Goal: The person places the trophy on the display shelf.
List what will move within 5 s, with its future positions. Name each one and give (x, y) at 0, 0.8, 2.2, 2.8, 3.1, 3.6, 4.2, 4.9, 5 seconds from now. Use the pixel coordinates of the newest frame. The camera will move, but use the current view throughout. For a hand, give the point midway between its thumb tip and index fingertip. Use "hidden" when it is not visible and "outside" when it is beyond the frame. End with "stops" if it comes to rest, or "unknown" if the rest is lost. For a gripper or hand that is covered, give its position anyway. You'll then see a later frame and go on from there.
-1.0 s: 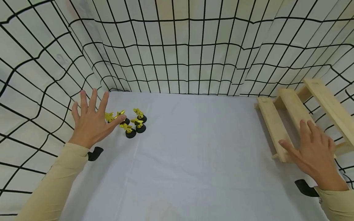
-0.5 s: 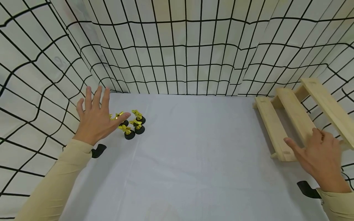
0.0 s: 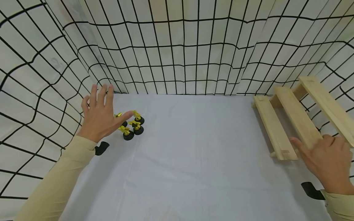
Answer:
three-tier wooden display shelf: (298, 117) (298, 117) (300, 117) (299, 118) (299, 119) (292, 120) (281, 125) (270, 128) (269, 127)
left hand: (116, 99) (125, 98) (150, 90) (171, 92) (175, 93) (189, 95) (206, 96) (226, 105) (228, 106)
right hand: (299, 148) (306, 157) (309, 148) (311, 152) (311, 151) (307, 151) (303, 149) (292, 145) (290, 145)

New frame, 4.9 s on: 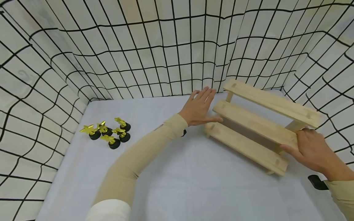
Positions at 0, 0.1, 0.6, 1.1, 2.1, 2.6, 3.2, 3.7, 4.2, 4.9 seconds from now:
three-tier wooden display shelf: (256, 125) (255, 124) (253, 126) (250, 126) (241, 125) (234, 124) (224, 122) (217, 120) (207, 119) (194, 117)
left hand: (211, 105) (213, 106) (215, 112) (213, 114) (203, 117) (196, 118) (187, 120) (180, 120) (171, 120) (158, 121)
right hand: (278, 141) (277, 140) (274, 141) (271, 140) (264, 137) (255, 137) (246, 132) (238, 129) (228, 125) (214, 122)

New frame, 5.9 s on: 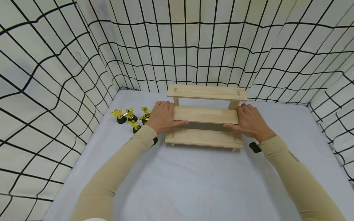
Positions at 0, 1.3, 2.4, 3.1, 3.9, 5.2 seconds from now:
left hand: (172, 116) (153, 100) (107, 99) (113, 111) (116, 115) (116, 117)

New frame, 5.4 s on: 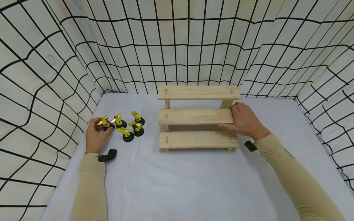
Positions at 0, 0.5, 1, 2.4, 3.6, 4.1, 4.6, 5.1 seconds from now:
gold star trophy with black base: (106, 123) (106, 124) (105, 123) (102, 122) (97, 116) (106, 112) (119, 108) (130, 108)
left hand: (102, 123) (102, 124) (101, 122) (97, 121) (92, 114) (102, 110) (115, 108) (126, 108)

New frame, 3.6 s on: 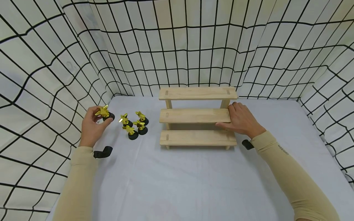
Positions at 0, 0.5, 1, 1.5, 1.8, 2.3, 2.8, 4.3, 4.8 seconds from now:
gold star trophy with black base: (106, 114) (113, 111) (125, 107) (134, 107) (141, 107) (150, 108) (156, 109) (180, 117) (187, 120)
left hand: (102, 113) (110, 110) (121, 107) (131, 107) (137, 107) (146, 109) (152, 110) (177, 118) (184, 122)

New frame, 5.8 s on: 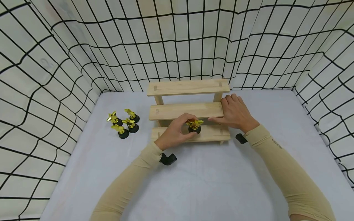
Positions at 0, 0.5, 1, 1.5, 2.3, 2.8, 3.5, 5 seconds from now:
gold star trophy with black base: (195, 126) (200, 130) (203, 133) (206, 132) (210, 131) (210, 131) (213, 131) (215, 131)
left hand: (191, 127) (196, 131) (199, 133) (202, 133) (204, 131) (202, 131) (204, 131) (195, 130)

